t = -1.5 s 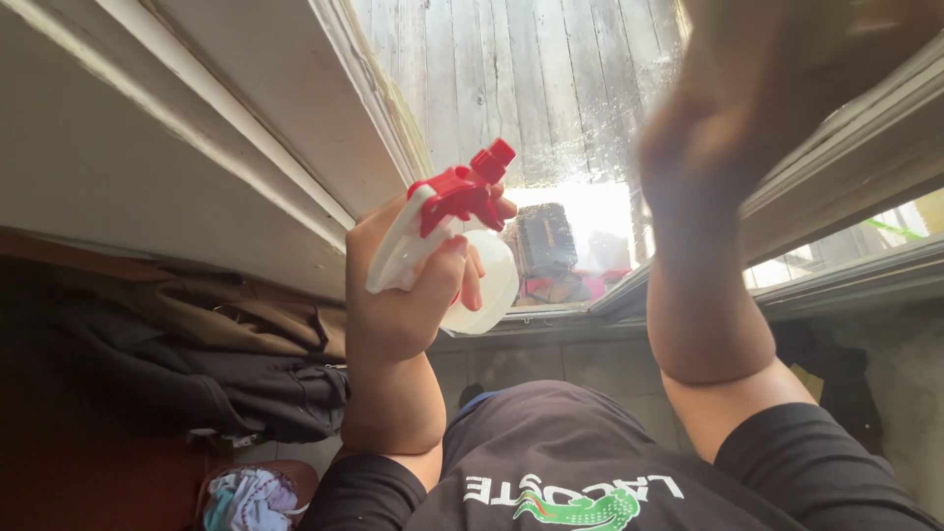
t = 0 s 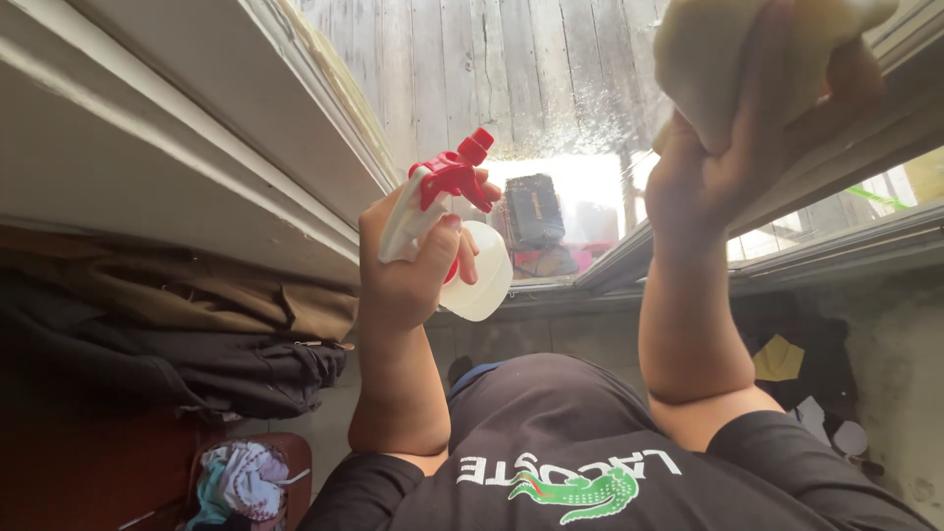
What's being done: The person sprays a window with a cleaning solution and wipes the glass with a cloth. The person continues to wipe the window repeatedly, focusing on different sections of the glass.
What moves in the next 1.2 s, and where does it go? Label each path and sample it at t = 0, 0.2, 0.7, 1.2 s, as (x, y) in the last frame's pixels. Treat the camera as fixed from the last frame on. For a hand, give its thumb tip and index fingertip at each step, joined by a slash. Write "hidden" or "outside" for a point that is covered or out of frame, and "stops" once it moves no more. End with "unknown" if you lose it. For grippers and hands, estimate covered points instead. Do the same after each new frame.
pale yellow cleaning cloth: (752, 62) (655, 86) (684, 124) (600, 162)
right hand: (695, 86)/(769, 16) (634, 145)/(656, 96) (666, 146)/(716, 111) (590, 184)/(579, 167)

